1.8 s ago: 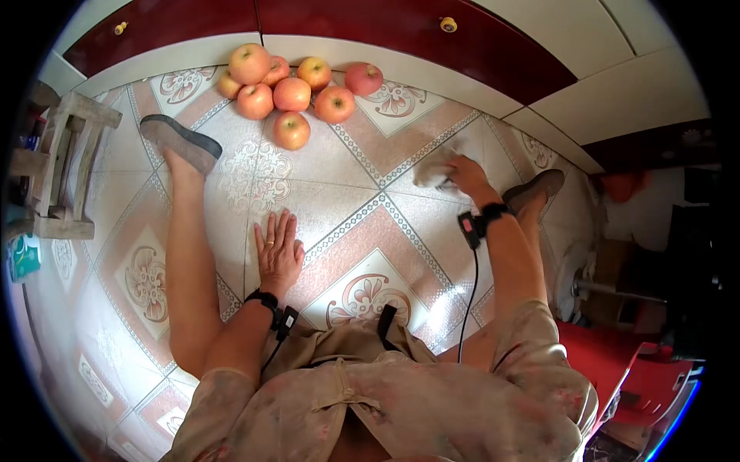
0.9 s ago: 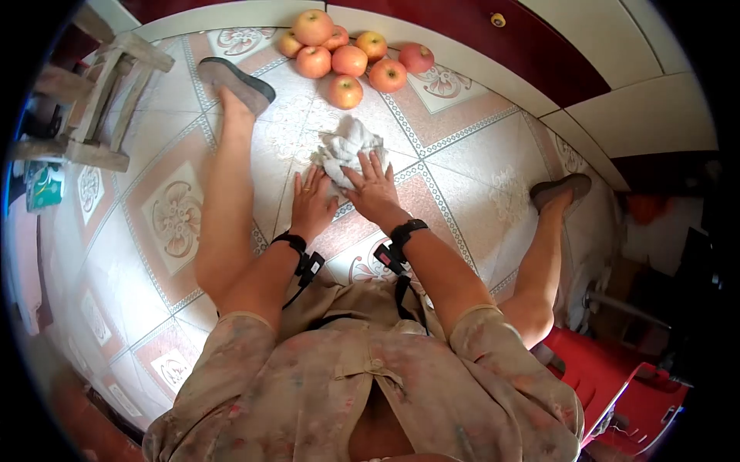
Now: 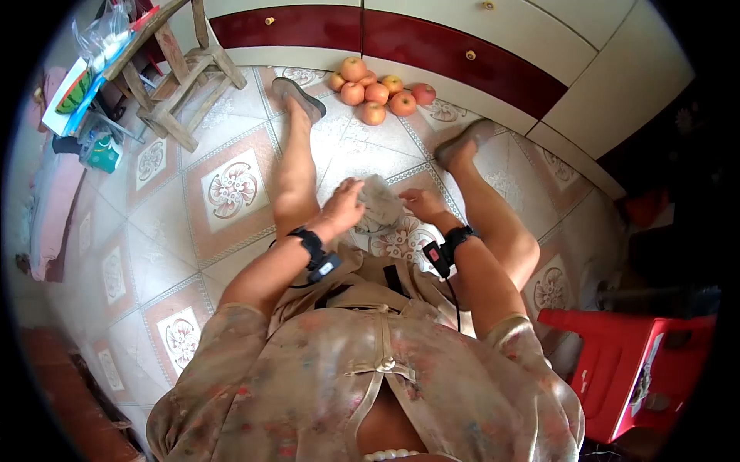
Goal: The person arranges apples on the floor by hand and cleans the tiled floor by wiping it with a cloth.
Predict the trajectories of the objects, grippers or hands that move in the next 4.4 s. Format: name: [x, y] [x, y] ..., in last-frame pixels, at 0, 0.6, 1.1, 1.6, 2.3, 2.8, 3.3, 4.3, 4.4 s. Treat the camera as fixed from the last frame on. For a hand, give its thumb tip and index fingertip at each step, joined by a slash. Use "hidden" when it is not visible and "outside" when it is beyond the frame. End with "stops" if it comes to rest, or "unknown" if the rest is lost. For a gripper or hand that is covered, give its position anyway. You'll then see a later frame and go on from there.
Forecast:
grey-white cloth: [377, 206] [374, 205] [374, 205] [378, 199] [331, 183] [329, 191] stops
left hand: [361, 205]/[361, 182] [234, 34]/[232, 33] [407, 44]/[407, 44] [372, 199]/[370, 185] [328, 202]/[333, 183] [290, 178]/[286, 164] [197, 255]/[186, 254] [224, 328]/[212, 338] [223, 327]/[211, 336]
right hand: [403, 205]/[398, 197] [420, 193]/[417, 189] [423, 194]/[420, 190] [400, 215]/[397, 199] [346, 202]/[350, 181] [363, 247]/[363, 243] [368, 288]/[364, 288] [354, 292]/[361, 295] [352, 295]/[359, 297]

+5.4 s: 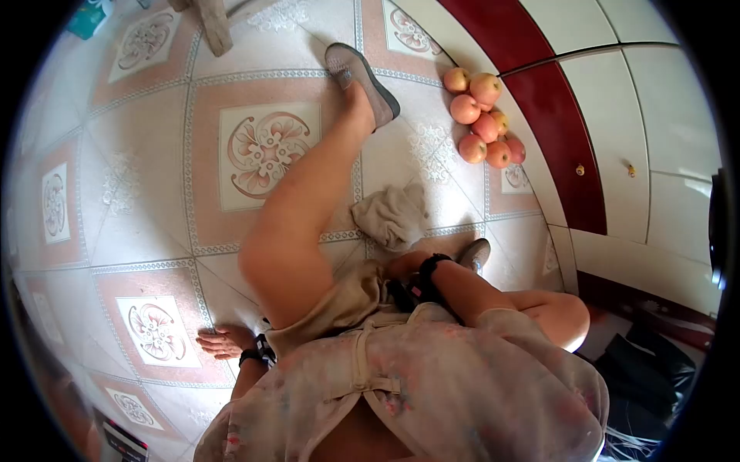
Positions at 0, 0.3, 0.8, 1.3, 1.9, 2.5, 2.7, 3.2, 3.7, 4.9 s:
dark red apple: [515, 150] [515, 150] [515, 150] [515, 150] [515, 150] [531, 159] [538, 198] [590, 214] stops
orange-red apple: [497, 154] [497, 154] [497, 154] [497, 154] [497, 154] [497, 154] [497, 154] [497, 151] [528, 192] [536, 199]
left hand: [214, 327]/[199, 334] [215, 326]/[203, 331] [206, 315]/[197, 317] [200, 315]/[195, 315] [107, 281]/[108, 261] [407, 225]/[414, 191] [399, 226]/[414, 190] [397, 226]/[408, 191] stops
right hand: [390, 282]/[391, 281] [388, 275]/[389, 271] [407, 233]/[406, 228] [536, 202]/[527, 198] [528, 164]/[532, 159] [510, 156]/[524, 148] [520, 191]/[536, 190] [494, 162]/[505, 143] [532, 194]/[536, 184] [515, 199]/[518, 184]

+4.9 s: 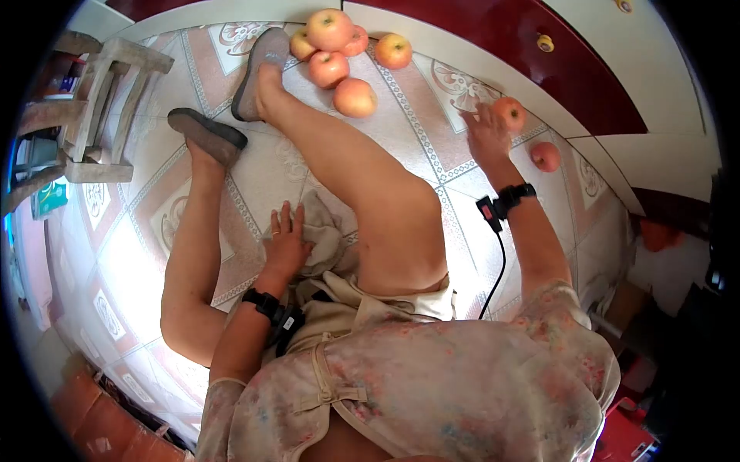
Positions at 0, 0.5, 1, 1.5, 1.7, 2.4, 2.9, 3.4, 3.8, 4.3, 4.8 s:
orange-red apple: [354, 98] [354, 98] [354, 98] [380, 97] [492, 117] hidden hidden hidden [515, 159] stops
yellow apple: [393, 51] [390, 46] [478, 96] stops
large yellow-pink apple: [330, 30] [330, 30] [330, 30] [330, 30] [330, 30] [330, 30] [394, 57] [452, 97] stops
red streaked apple: [355, 40] [355, 40] [355, 40] [355, 40] [355, 40] [355, 40] [355, 40] [355, 40] [345, 41] [488, 94] [500, 103]
right hand: [472, 135]/[465, 113] [392, 58]/[384, 43] [458, 99]/[460, 77] [378, 119]/[370, 85] [480, 126]/[498, 100] [371, 64]/[355, 24] [390, 68]/[382, 43] [404, 69]/[388, 43] [343, 48]/[335, 30] [492, 106]/[495, 72] [477, 94]/[484, 54]

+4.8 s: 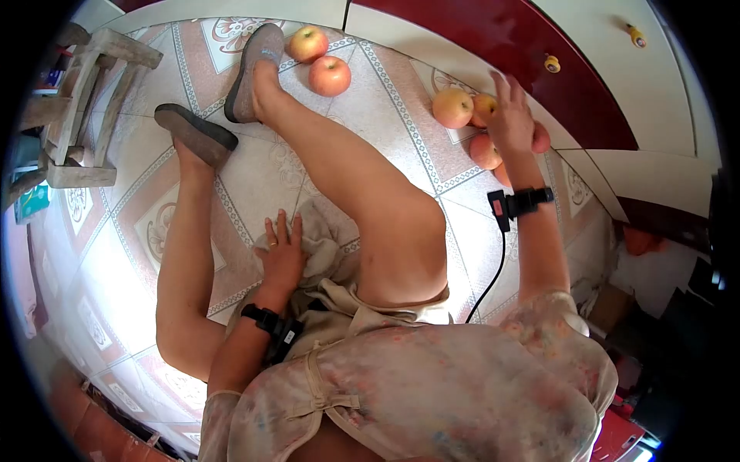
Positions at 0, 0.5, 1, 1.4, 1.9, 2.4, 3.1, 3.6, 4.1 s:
orange-red apple: [330, 75] [330, 80] [559, 160] [535, 176] [529, 167] stops
yellow-red apple: [306, 44] [306, 44] [306, 44] [306, 44] [306, 44] [304, 44] [459, 99] [539, 158] [531, 158]
left hand: [305, 256]/[298, 217] [304, 258]/[296, 218] [303, 256]/[298, 215] [301, 257]/[297, 215] [304, 258]/[297, 218] [299, 250]/[299, 218] [303, 257]/[301, 217] [261, 267]/[253, 233] [219, 329]/[205, 303]
right hand: [481, 109]/[493, 71] [335, 101]/[322, 65] [543, 156]/[576, 153] [521, 171]/[545, 173] [543, 116]/[550, 108] [329, 62]/[301, 37] [447, 113]/[471, 75] [528, 160]/[552, 144] [554, 158]/[567, 138]

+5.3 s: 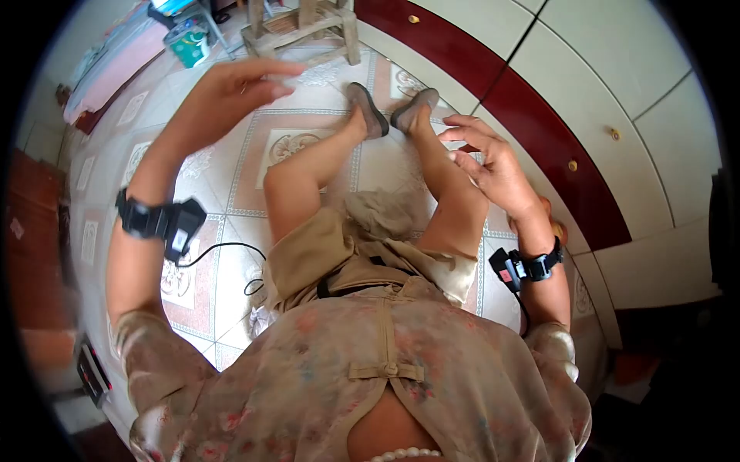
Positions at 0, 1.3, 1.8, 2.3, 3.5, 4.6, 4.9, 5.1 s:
left hand: [279, 92]/[298, 71] [291, 321]/[295, 325] [303, 278]/[305, 280] [308, 267]/[308, 268] unknown
right hand: [454, 154]/[444, 135] [441, 262]/[442, 259] [399, 141]/[400, 140] [423, 178]/[422, 177] outside [518, 230]/[510, 208] [526, 254]/[519, 233] [525, 267]/[519, 248]

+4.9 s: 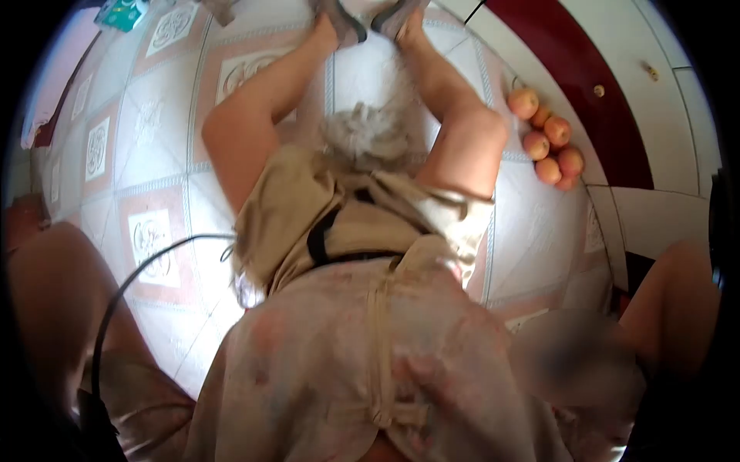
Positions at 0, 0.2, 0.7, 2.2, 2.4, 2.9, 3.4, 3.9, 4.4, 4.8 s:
grey-white cloth: [365, 134] [365, 134] [365, 134] [410, 71] [392, 40] [362, 61] [431, 111] [421, 74] [386, 104] [395, 46]
right hand: [595, 242]/[591, 209] [587, 257]/[584, 229] unknown

